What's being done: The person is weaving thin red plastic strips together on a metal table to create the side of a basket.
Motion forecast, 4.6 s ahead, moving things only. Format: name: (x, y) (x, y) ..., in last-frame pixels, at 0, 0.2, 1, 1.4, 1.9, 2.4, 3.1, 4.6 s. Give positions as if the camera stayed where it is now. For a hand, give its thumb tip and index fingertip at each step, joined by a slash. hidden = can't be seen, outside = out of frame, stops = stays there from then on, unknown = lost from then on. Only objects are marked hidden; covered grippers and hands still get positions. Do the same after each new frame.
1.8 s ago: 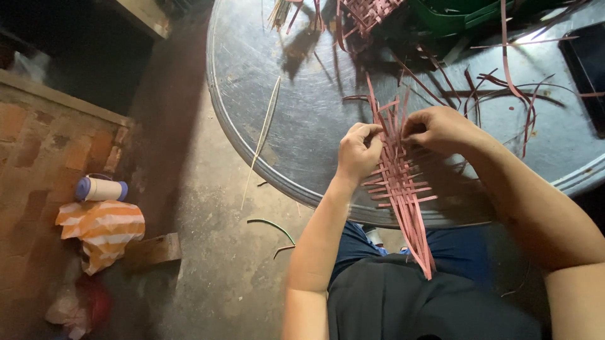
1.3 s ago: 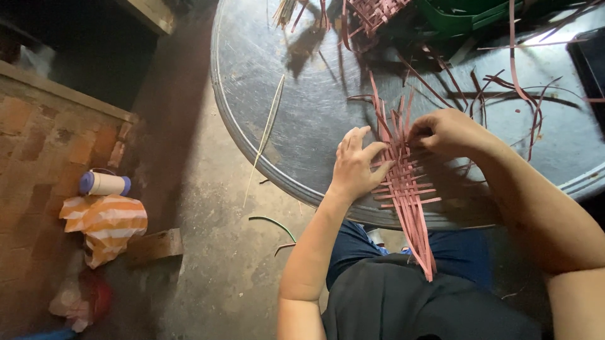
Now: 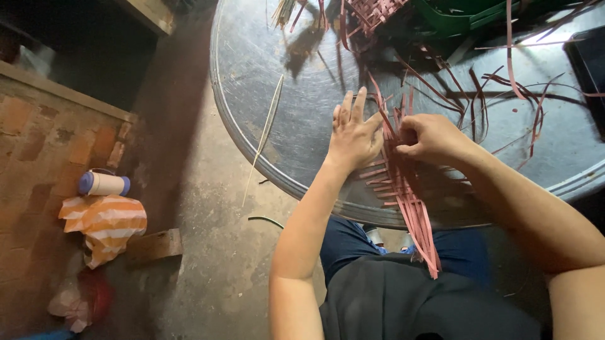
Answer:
left hand: (379, 132)/(384, 118) (379, 131)/(387, 116) (379, 143)/(388, 135) (381, 139)/(383, 132) (385, 138)/(384, 128) (379, 121)/(376, 105) (392, 105)/(385, 109) (388, 113)/(379, 108)

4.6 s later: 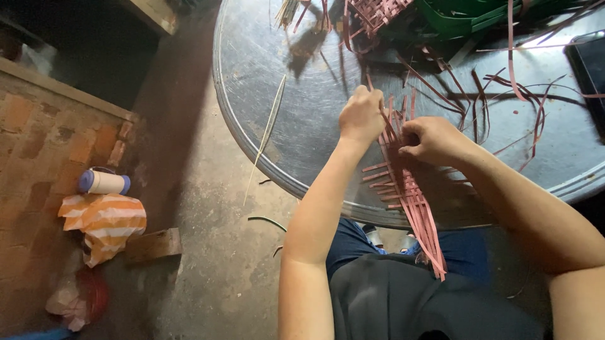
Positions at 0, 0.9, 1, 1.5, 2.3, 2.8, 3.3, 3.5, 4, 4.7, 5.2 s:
left hand: (388, 113)/(378, 108) (388, 108)/(388, 112) (389, 108)/(385, 111) (387, 130)/(384, 124) (388, 147)/(392, 134) (390, 151)/(394, 142) (389, 154)/(388, 145) (388, 154)/(389, 145) (378, 148)/(383, 134) (394, 170)/(386, 153) (396, 171)/(378, 149)
right hand: (406, 152)/(406, 147) (406, 151)/(403, 144) (405, 151)/(403, 144) (406, 151)/(406, 145) (406, 151)/(403, 144) (405, 151)/(400, 145) (405, 148)/(404, 143) (404, 147)/(404, 143) (405, 144)/(403, 140) (421, 142)/(415, 139) (427, 144)/(418, 145)

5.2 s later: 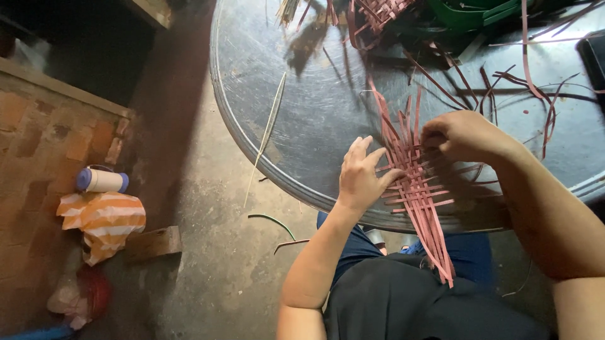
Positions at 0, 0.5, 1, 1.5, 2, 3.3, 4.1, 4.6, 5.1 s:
left hand: (402, 173)/(383, 150) (400, 171)/(380, 150) (397, 167)/(376, 147) (389, 131)/(382, 128) (384, 139)/(382, 137) (409, 182)/(391, 143) (408, 182)/(390, 142) (408, 181)/(386, 147) (401, 178)/(382, 148)
right hand: (434, 146)/(425, 146) (429, 145)/(416, 146) (407, 139)/(408, 134) (405, 153)/(401, 142) (412, 154)/(399, 142) (447, 146)/(432, 141) (434, 140)/(421, 139) (431, 136)/(422, 136) (428, 138)/(420, 132)

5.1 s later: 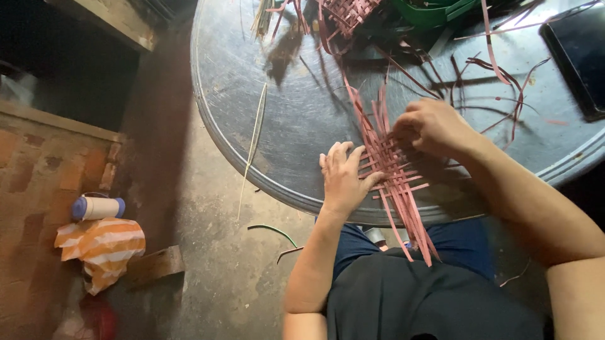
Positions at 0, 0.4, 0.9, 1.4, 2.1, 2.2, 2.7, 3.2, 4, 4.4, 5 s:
left hand: (384, 175)/(363, 149) (375, 175)/(358, 145) (378, 171)/(367, 148) (374, 169)/(365, 143) (373, 169)/(365, 143) (374, 169)/(364, 142) (373, 170)/(363, 145) (374, 172)/(362, 147) (370, 175)/(361, 163) stops
right hand: (405, 134)/(397, 130) (388, 145)/(384, 136) (385, 160)/(384, 133) (382, 162)/(384, 132) (382, 159)/(384, 136) (382, 160)/(384, 136) (383, 161)/(384, 136) (384, 163)/(385, 137) (386, 166)/(392, 153) stops

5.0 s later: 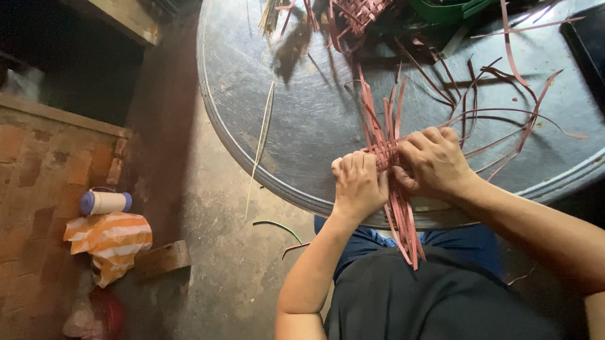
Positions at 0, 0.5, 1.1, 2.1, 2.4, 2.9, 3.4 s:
left hand: (382, 177)/(373, 164) (382, 175)/(367, 149) (379, 187)/(365, 148) (385, 185)/(369, 146) (386, 176)/(366, 148) (382, 173)/(369, 150) (383, 164)/(370, 156)
right hand: (399, 169)/(402, 153) (397, 167)/(399, 148) (396, 168)/(398, 145) (397, 166)/(394, 144) (396, 167)/(394, 143) (398, 165)/(398, 144) (395, 164)/(403, 143)

